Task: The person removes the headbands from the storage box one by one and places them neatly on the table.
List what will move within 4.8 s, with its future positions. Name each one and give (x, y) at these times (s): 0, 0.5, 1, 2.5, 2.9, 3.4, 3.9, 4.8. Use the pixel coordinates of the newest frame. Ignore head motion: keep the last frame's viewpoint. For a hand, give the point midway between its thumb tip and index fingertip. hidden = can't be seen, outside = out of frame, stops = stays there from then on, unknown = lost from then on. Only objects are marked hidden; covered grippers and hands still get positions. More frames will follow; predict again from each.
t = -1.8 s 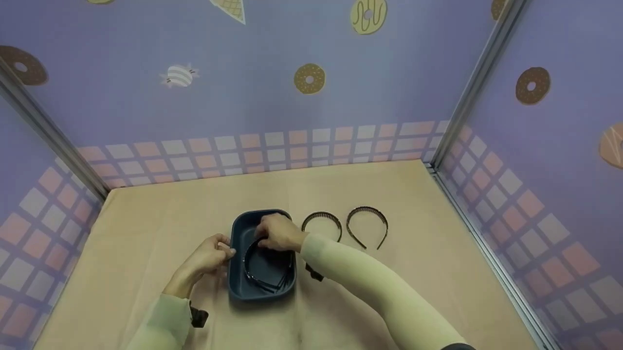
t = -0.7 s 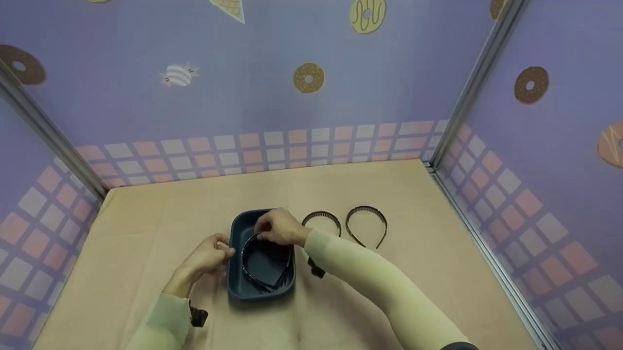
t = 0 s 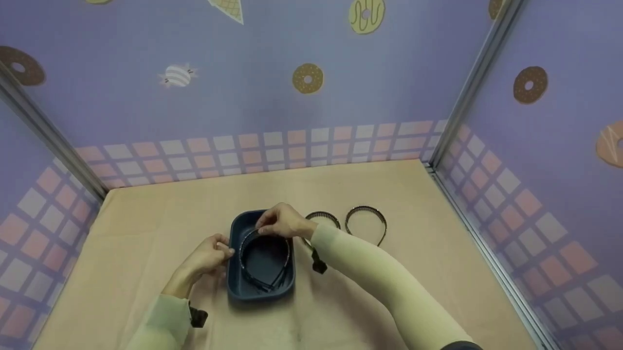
black toothed headband: (265, 255) (268, 248) (283, 238) (348, 218) (362, 220) (377, 221) (391, 219) (408, 223)
right hand: (255, 227) (262, 218) (276, 210) (340, 193) (353, 194) (367, 195) (381, 194) (397, 199)

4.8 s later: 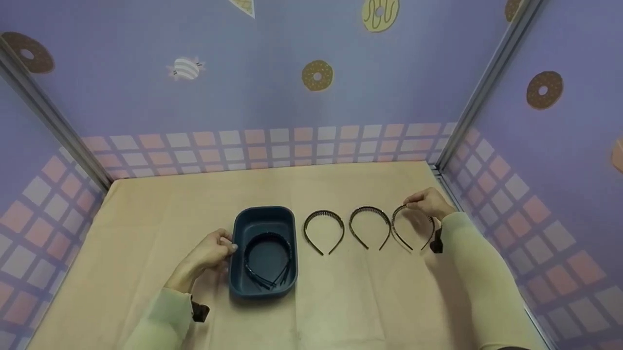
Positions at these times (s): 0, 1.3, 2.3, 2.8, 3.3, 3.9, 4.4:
right hand: (402, 201) (401, 205) (399, 195) (384, 190) (365, 186) (340, 189) (315, 196)

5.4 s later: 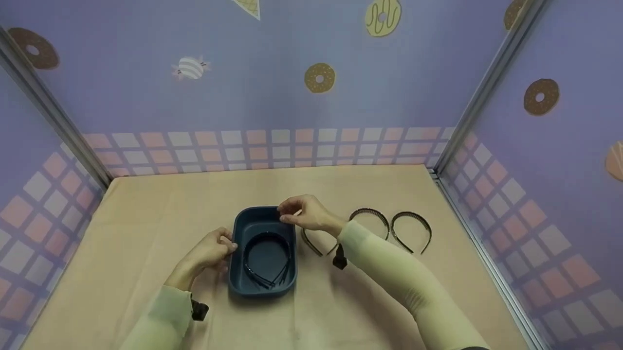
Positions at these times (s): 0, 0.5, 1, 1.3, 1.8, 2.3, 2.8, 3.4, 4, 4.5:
black toothed headband: (267, 258) (267, 258) (267, 258) (267, 258) (268, 258) (268, 257) (267, 255) (266, 249) (268, 245) (283, 241)
right hand: (277, 211) (262, 219) (255, 225) (255, 228) (256, 231) (256, 229) (254, 229) (256, 220) (263, 216) (276, 211)

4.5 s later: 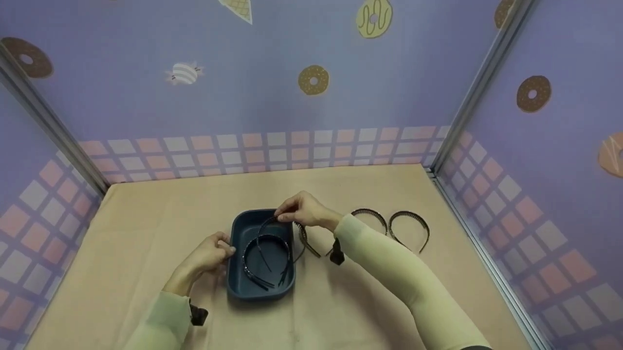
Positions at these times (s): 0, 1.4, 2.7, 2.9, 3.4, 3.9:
black toothed headband: (280, 243) (325, 264) (330, 283) stops
right hand: (274, 214) (313, 235) (316, 256) (316, 255) (311, 249) (304, 240)

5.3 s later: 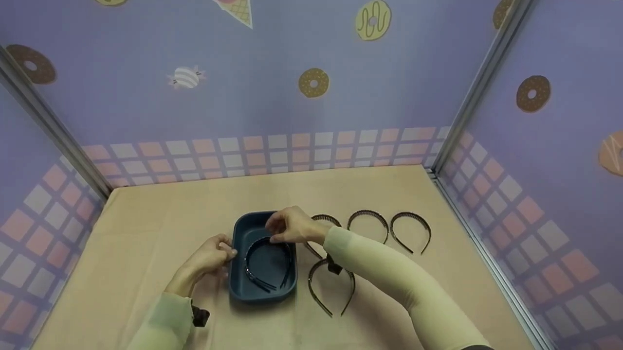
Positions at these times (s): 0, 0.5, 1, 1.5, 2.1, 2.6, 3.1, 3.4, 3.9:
black toothed headband: (268, 263) (268, 263) (268, 263) (269, 263) (268, 263) (267, 262) (266, 255) (269, 249) (285, 238)
right hand: (266, 231) (259, 229) (261, 230) (262, 237) (260, 235) (257, 235) (259, 229) (265, 221) (281, 210)

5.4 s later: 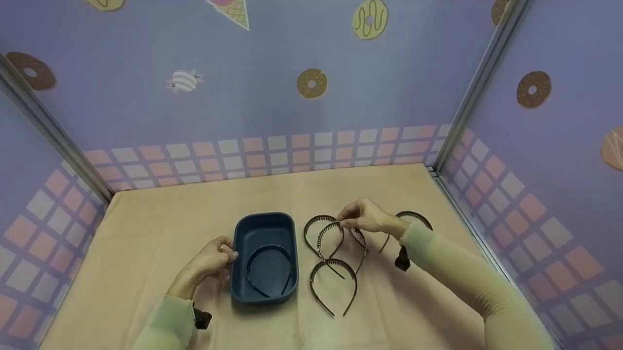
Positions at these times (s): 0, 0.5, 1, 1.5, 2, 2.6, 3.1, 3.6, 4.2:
black toothed headband: (342, 248) (359, 252) (372, 260) (377, 269) (381, 270) (381, 276) stops
right hand: (336, 220) (353, 225) (365, 231) (371, 240) (373, 241) (372, 246) (371, 245) (362, 239) (341, 229)

